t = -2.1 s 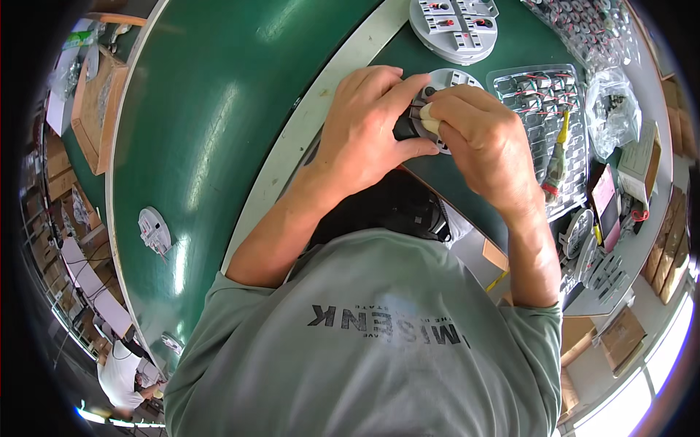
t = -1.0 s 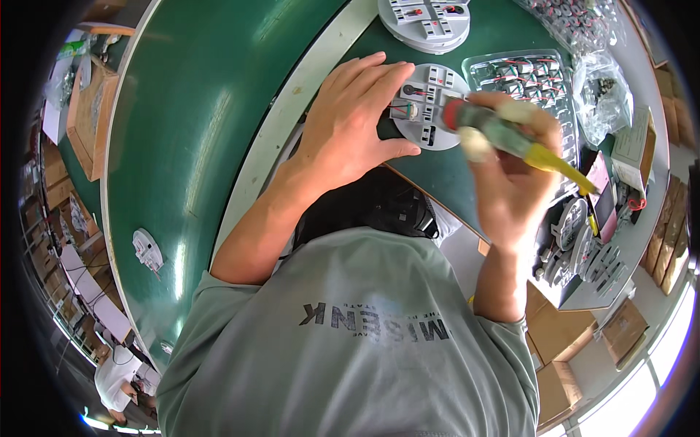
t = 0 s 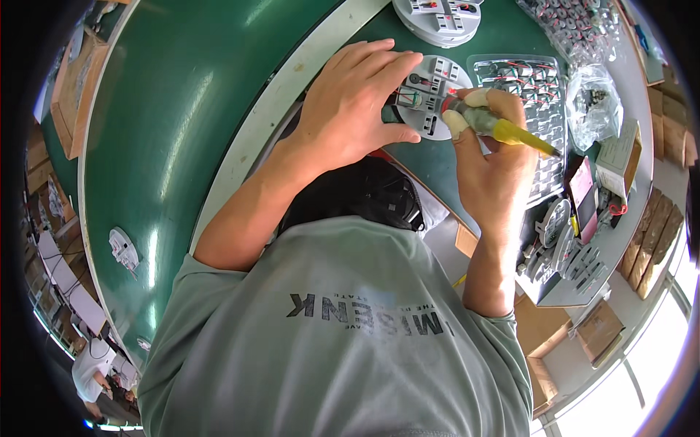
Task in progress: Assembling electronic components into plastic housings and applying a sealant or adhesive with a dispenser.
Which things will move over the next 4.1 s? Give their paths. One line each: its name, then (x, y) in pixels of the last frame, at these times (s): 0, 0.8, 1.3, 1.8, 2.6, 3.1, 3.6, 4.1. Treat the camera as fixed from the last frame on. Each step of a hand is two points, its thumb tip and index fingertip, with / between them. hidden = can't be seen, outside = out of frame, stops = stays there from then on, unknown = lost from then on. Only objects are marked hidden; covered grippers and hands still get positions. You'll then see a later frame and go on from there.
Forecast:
round gray plastic housing: (433, 97) (432, 98) (429, 97) (427, 96) (422, 111) (404, 109) (401, 112) (400, 113)
glue bottle with yellow nozzle: (488, 123) (537, 154) stops
left hand: (410, 136)/(421, 57) (436, 116)/(433, 102) (438, 112)/(442, 107) (419, 118)/(428, 89) (400, 167)/(418, 100) (392, 75)/(382, 96) (389, 71)/(381, 100) (388, 69)/(382, 102)
right hand: (447, 118)/(467, 99) (468, 150)/(517, 114) (414, 137)/(465, 71) (430, 144)/(486, 81) (576, 76)/(580, 79) (588, 84)/(593, 81) (593, 87)/(594, 81) (595, 92)/(597, 84)

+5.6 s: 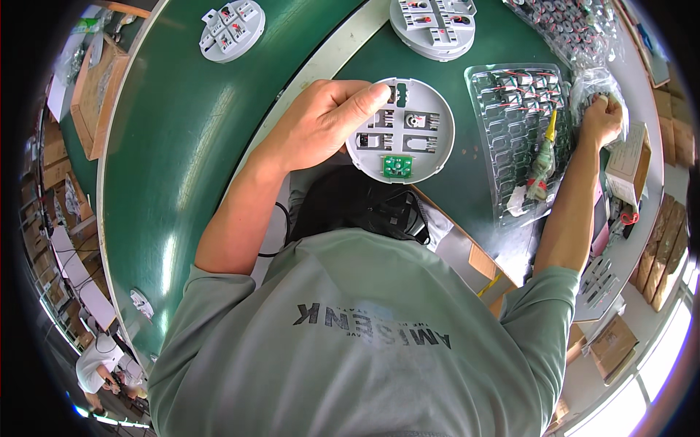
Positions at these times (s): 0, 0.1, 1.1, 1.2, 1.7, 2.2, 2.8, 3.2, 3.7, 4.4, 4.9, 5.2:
round gray plastic housing: (400, 130) (400, 130) outside stops
round gray plastic housing: (232, 29) (232, 29) (221, 64) (218, 70) (425, 141) (436, 122) stops
left hand: (383, 90)/(377, 120) (388, 93)/(383, 121) (197, 48)/(199, 45) (189, 60)/(192, 58) (387, 115)/(391, 104) (420, 148)/(419, 94) unknown
right hand: (601, 96)/(600, 95) (601, 95)/(602, 95) (599, 102)/(599, 105) (596, 98)/(596, 98) (591, 98)/(592, 99) (496, 150)/(503, 139) (443, 151)/(443, 134) (448, 151)/(453, 137) (462, 144)/(470, 128) (599, 23)/(600, 7) (601, 23)/(608, 16) unknown

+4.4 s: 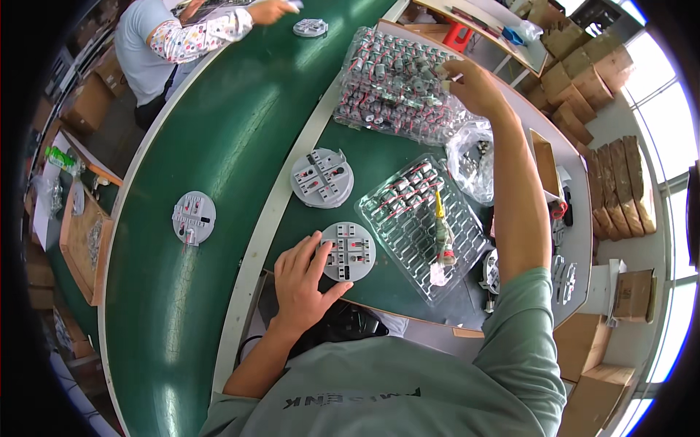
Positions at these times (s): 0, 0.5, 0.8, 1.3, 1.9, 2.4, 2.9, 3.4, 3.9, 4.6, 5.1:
round gray plastic housing: (346, 251) (346, 251) (347, 251) (342, 246) (342, 246) (342, 246) (342, 246) (340, 246) (341, 244) (338, 242) (337, 238)
glue bottle with yellow nozzle: (443, 234) (443, 234) (443, 234) (443, 234) (443, 234) (443, 234) (443, 234) (443, 234) (443, 234) (454, 215) (361, 237)
small motor with red and black wires: hidden hidden (476, 78) (433, 154) (343, 295) (333, 287) (354, 252) (325, 255) (323, 252) stops
right hand: (444, 84)/(441, 67) (445, 83)/(449, 70) (470, 89)/(481, 64) (356, 310)/(338, 303) (348, 322)/(343, 294) (333, 307)/(331, 278) (355, 263)/(353, 241) (337, 259)/(330, 250) (335, 257)/(333, 248) (449, 229)/(461, 214) (331, 253)/(339, 227)

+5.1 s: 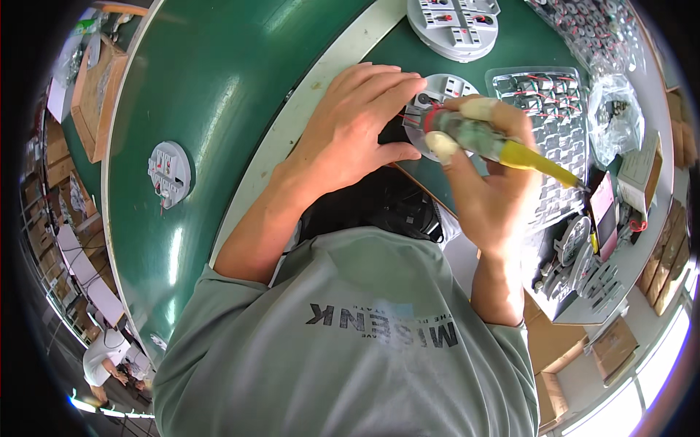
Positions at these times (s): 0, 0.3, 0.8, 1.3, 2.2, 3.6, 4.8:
round gray plastic housing: (443, 115) (451, 110) (454, 100) stops
glue bottle with yellow nozzle: (490, 142) (466, 136) (541, 125) (540, 127) (467, 130) (554, 132) (558, 129)
small motor with red and black wires: (413, 121) (419, 113) (427, 99) (430, 95) hidden (431, 99) hidden
left hand: (406, 149)/(425, 82) (413, 137)/(439, 84) (424, 113)/(430, 82) (426, 107)/(429, 82) (419, 125)/(442, 71) (419, 128)/(437, 80) (455, 140)/(463, 104)
right hand: (438, 143)/(469, 113) (426, 131)/(446, 103) (497, 115)/(521, 94) (509, 117)/(529, 103) (437, 125)/(453, 96) (525, 124)/(538, 117) (449, 152)/(498, 88)

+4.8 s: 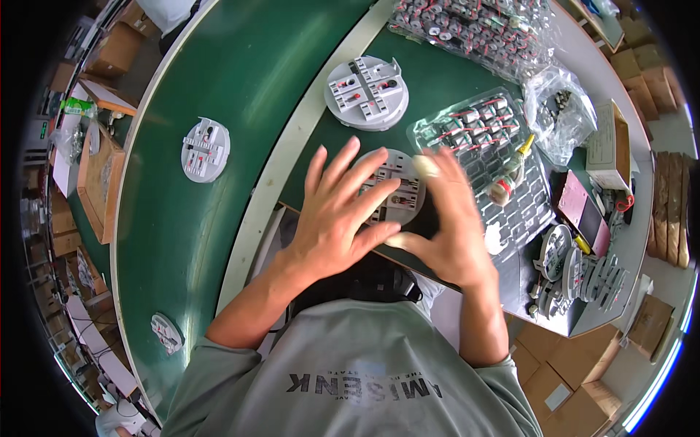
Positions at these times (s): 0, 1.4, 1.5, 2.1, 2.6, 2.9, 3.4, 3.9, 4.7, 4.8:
round gray plastic housing: (388, 187) (326, 180) (328, 181) (329, 180) (334, 180) (326, 177) (326, 177) (326, 166) (222, 125) (222, 125)
round gray plastic housing: (206, 151) (206, 151) (206, 151) (206, 151) (206, 151) (206, 151) (206, 151) (206, 151) (189, 235) (195, 231)
left hand: (395, 222)/(392, 187) (300, 142)/(309, 175) (302, 142)/(309, 175) (317, 142)/(316, 178) (327, 143)/(325, 176) (318, 142)/(318, 173) (318, 143)/(327, 166) (316, 135)/(325, 150) (188, 213)/(187, 205) (186, 210)/(186, 204)
right hand: (395, 234)/(420, 159) (553, 96)/(558, 96) (554, 96)/(559, 96) (561, 96)/(558, 95) (556, 97)/(557, 96) (554, 99)/(555, 98) (550, 97)/(556, 99) (550, 105)/(559, 103) (545, 105)/(546, 104) (546, 105)/(547, 105)

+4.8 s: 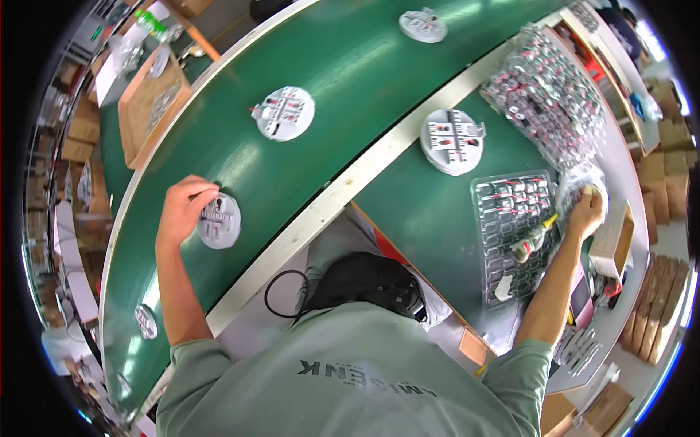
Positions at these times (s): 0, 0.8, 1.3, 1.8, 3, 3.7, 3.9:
round gray plastic housing: (218, 221) (446, 215) (446, 215) (449, 214) (453, 216) (456, 210) (456, 210)
small motor with red and black wires: hidden hidden hidden hidden (584, 116) (449, 245) (440, 255)
left hand: (214, 194)/(215, 188) (429, 244)/(428, 233) (428, 277)/(432, 291) (427, 248)/(434, 199) (432, 247)/(439, 199) (455, 264)/(452, 235) (437, 262)/(443, 244)
right hand: (588, 188)/(588, 187) (465, 277)/(478, 257) (430, 290)/(439, 276) (451, 235)/(452, 225) (580, 123)/(586, 104) (447, 253)/(457, 225) (435, 268)/(446, 235)

